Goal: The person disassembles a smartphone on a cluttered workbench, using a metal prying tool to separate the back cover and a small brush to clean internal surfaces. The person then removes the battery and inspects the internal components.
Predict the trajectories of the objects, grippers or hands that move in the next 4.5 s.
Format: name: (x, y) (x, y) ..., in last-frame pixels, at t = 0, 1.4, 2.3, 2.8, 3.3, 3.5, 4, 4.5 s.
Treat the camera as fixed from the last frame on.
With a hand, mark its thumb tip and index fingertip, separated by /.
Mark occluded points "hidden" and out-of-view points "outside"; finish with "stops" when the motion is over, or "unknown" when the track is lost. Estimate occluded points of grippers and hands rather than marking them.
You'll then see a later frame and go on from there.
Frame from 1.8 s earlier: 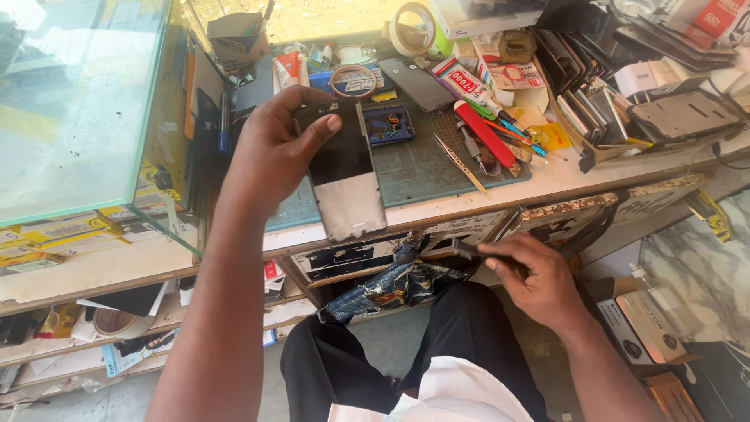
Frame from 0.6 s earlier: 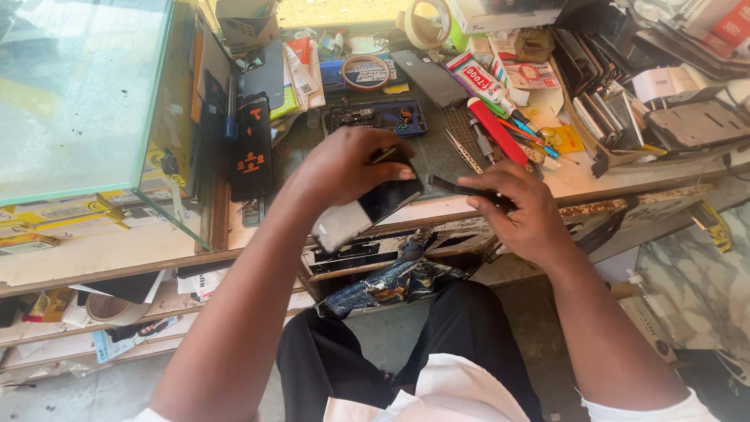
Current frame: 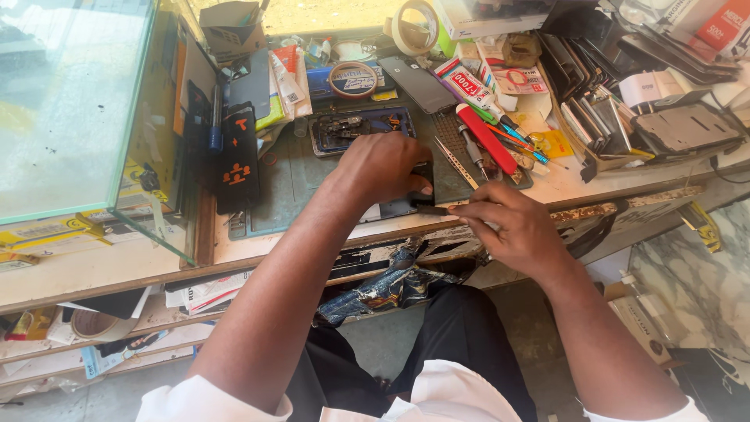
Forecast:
black and silver phone panel: (396, 204) (392, 197) (394, 201) (399, 194) (402, 201) (406, 192) (404, 190) (403, 202)
small black brush: (443, 211) (389, 226) (422, 220) (385, 236) (426, 234) (401, 243) (386, 235) (418, 228)
left hand: (425, 193)/(427, 166) (388, 207)/(385, 184) (396, 213)/(389, 184) (395, 210)/(394, 188) (402, 213)/(394, 188) (399, 204)/(398, 189) (391, 199)/(394, 188) (403, 210)/(398, 186)
right hand: (469, 221)/(461, 209) (418, 226)/(406, 225) (463, 217)/(446, 216) (415, 235)/(403, 232) (442, 227)/(427, 230) (410, 233)/(403, 235) (404, 232)/(390, 231) (440, 233)/(428, 227)

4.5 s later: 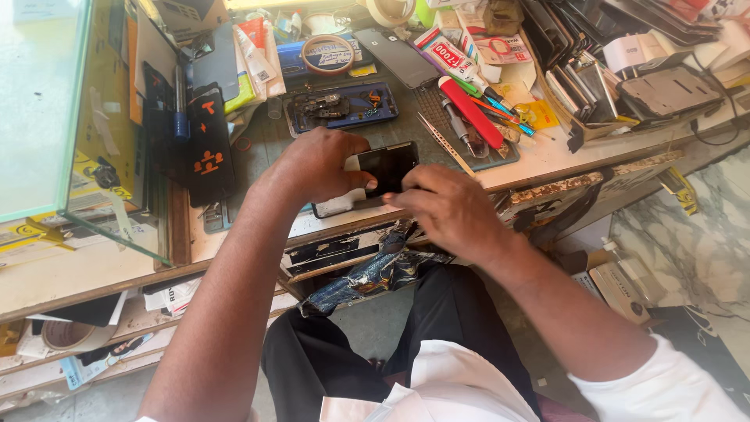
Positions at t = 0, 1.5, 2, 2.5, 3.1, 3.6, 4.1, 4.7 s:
black and silver phone panel: (370, 177) (372, 251) (360, 309) (349, 305) (355, 313) (347, 325) (362, 324) (353, 335)
small black brush: (375, 203) (441, 102) (454, 115) stops
metal tweezers: (448, 145) (448, 145) (435, 125) (486, 154) (487, 212) (408, 232) (430, 234) (348, 249)
left hand: (371, 186)/(363, 159) (369, 258)/(356, 251) (361, 311)/(355, 305) (351, 305)/(344, 297) (354, 311)/(353, 306) (350, 323)/(348, 319) (364, 324)/(361, 322) (354, 333)/(349, 331)
right hand: (414, 209)/(399, 204) (454, 118)/(451, 116) (441, 147)/(446, 134) (487, 156)/(490, 144) (478, 215)/(487, 207) (403, 240)/(408, 233) (426, 237)/(431, 229) (346, 262)/(344, 248)

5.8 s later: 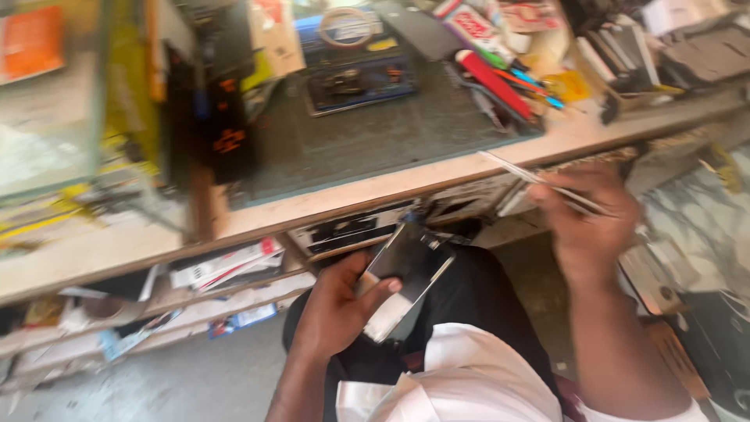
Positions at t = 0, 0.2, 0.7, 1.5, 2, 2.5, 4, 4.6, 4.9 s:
black and silver phone panel: (403, 279) (499, 255) (607, 295) (435, 147) (419, 125) (412, 115) (414, 139) stops
metal tweezers: (545, 184) (625, 242) (660, 229) (497, 108) (454, 79) (448, 93) (446, 122) (455, 124) (464, 116)
orange and white flat package: (28, 47) (28, 47) (28, 47) (28, 47) (28, 47) outside outside outside outside
left hand: (400, 283)/(392, 272) (487, 262)/(477, 250) (566, 257)/(569, 276) (420, 209)/(409, 178) outside outside outside outside (124, 162)/(76, 110)
right hand: (535, 191)/(548, 185) (635, 231)/(627, 239) (650, 233)/(620, 233) (467, 132)/(453, 123) (436, 102)/(430, 95) (441, 95)/(437, 82) (449, 127)/(441, 110) (447, 129)/(440, 101) (442, 121)/(439, 101)

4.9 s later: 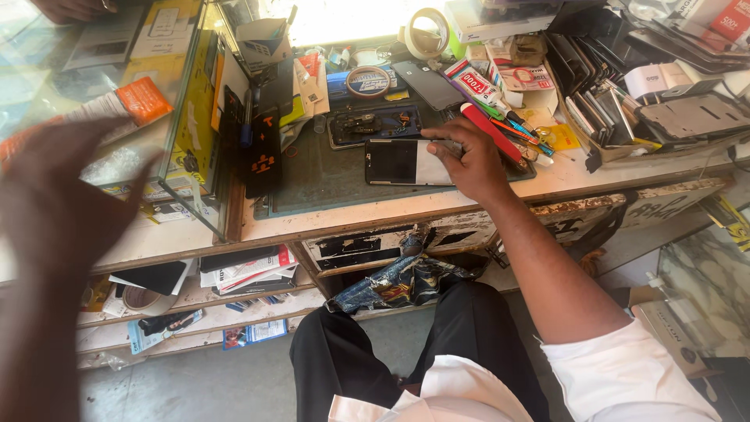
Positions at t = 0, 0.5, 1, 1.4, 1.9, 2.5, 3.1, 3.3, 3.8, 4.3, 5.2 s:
black and silver phone panel: (409, 163) (434, 243) (449, 292) (446, 301) (439, 299) (450, 309) (451, 314) (452, 313) (456, 307) stops
metal tweezers: (446, 145) (516, 228) (528, 260) (518, 276) (469, 285) (472, 290) (466, 298) (475, 297) (485, 291) (489, 289) (489, 285)
left hand: (173, 162)/(149, 126) (340, 264)/(391, 204) (376, 265)/(437, 245) (368, 269)/(437, 246) (392, 280)/(443, 248) (388, 273)/(459, 256) (388, 283)/(467, 262) (389, 283)/(465, 260) (390, 275)/(466, 251) (393, 274)/(466, 250) (397, 273)/(461, 248)
right hand: (428, 149)/(425, 133) (468, 230)/(468, 223) (514, 273)/(523, 244) (517, 270)/(517, 239) (445, 279)/(441, 266) (448, 282)/(449, 267) (440, 293)/(442, 281) (447, 287)/(448, 274) (456, 279)/(460, 268) (461, 278)/(464, 267) (460, 274)/(464, 267)

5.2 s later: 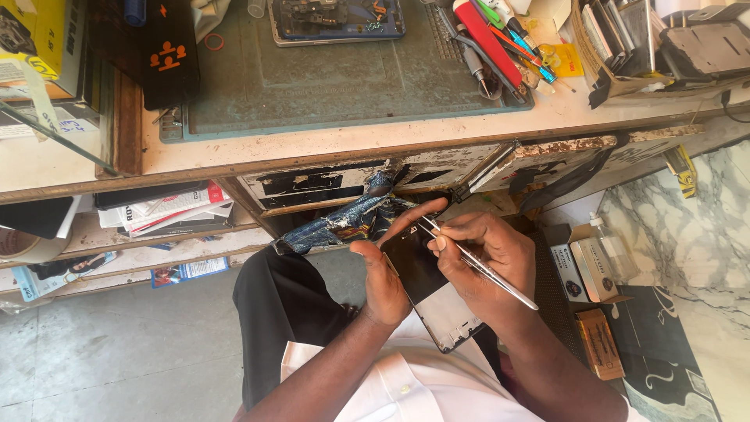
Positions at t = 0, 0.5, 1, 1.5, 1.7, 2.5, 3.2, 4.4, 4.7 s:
black and silver phone panel: (434, 290) (431, 290) (426, 289) (424, 290) (426, 296) (418, 294) (413, 276) (415, 286) (415, 286)
metal tweezers: (478, 263) (476, 260) (476, 260) (484, 228) (472, 232) (479, 229) (531, 233) (451, 285) (451, 283)
left hand: (349, 244)/(438, 205) (349, 243)/(435, 209) (349, 245)/(429, 201) (339, 250)/(416, 186) (350, 255)/(416, 188) (323, 232)/(419, 182) (325, 222)/(430, 195) (341, 229)/(442, 223) (338, 231)/(442, 223)
right hand: (437, 244)/(444, 235) (435, 240)/(441, 233) (441, 238)/(448, 229) (441, 231)/(443, 209) (427, 227)/(434, 219) (436, 232)/(442, 219) (506, 224)/(495, 187) (416, 269)/(419, 259) (416, 269)/(418, 259)

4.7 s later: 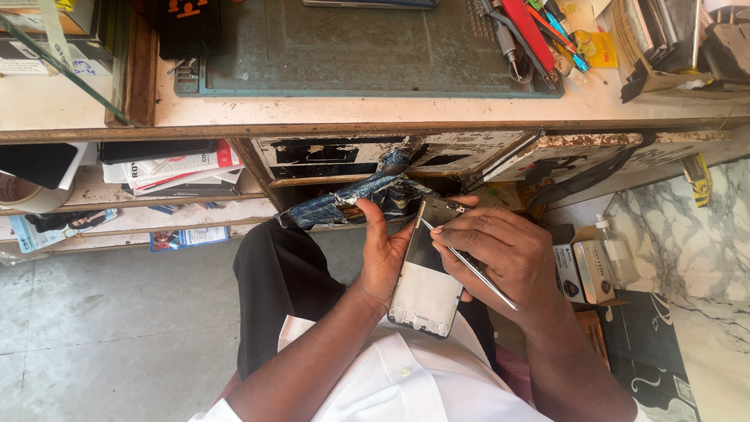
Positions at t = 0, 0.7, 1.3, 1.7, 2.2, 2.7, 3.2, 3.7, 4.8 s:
black and silver phone panel: (429, 267) (433, 273) (435, 267) (428, 273) (431, 258) (424, 273) (423, 281) stops
metal tweezers: (471, 265) (476, 270) (481, 254) (460, 243) (502, 244) (475, 253) (468, 273) stops
left hand: (355, 203)/(462, 206) (357, 207)/(470, 209) (357, 209)/(460, 204) (366, 219)/(437, 207) (349, 210)/(451, 197) (350, 207)/(454, 220) (354, 213)/(454, 219) (362, 216)/(456, 225) (358, 217)/(454, 229)
right hand: (435, 247)/(440, 237) (440, 253)/(442, 241) (448, 239)/(451, 222) (427, 238)/(428, 220) (477, 231)/(456, 191) (440, 243)/(439, 222) (432, 263)/(436, 248) (435, 263)/(439, 249) (436, 255)/(439, 243)

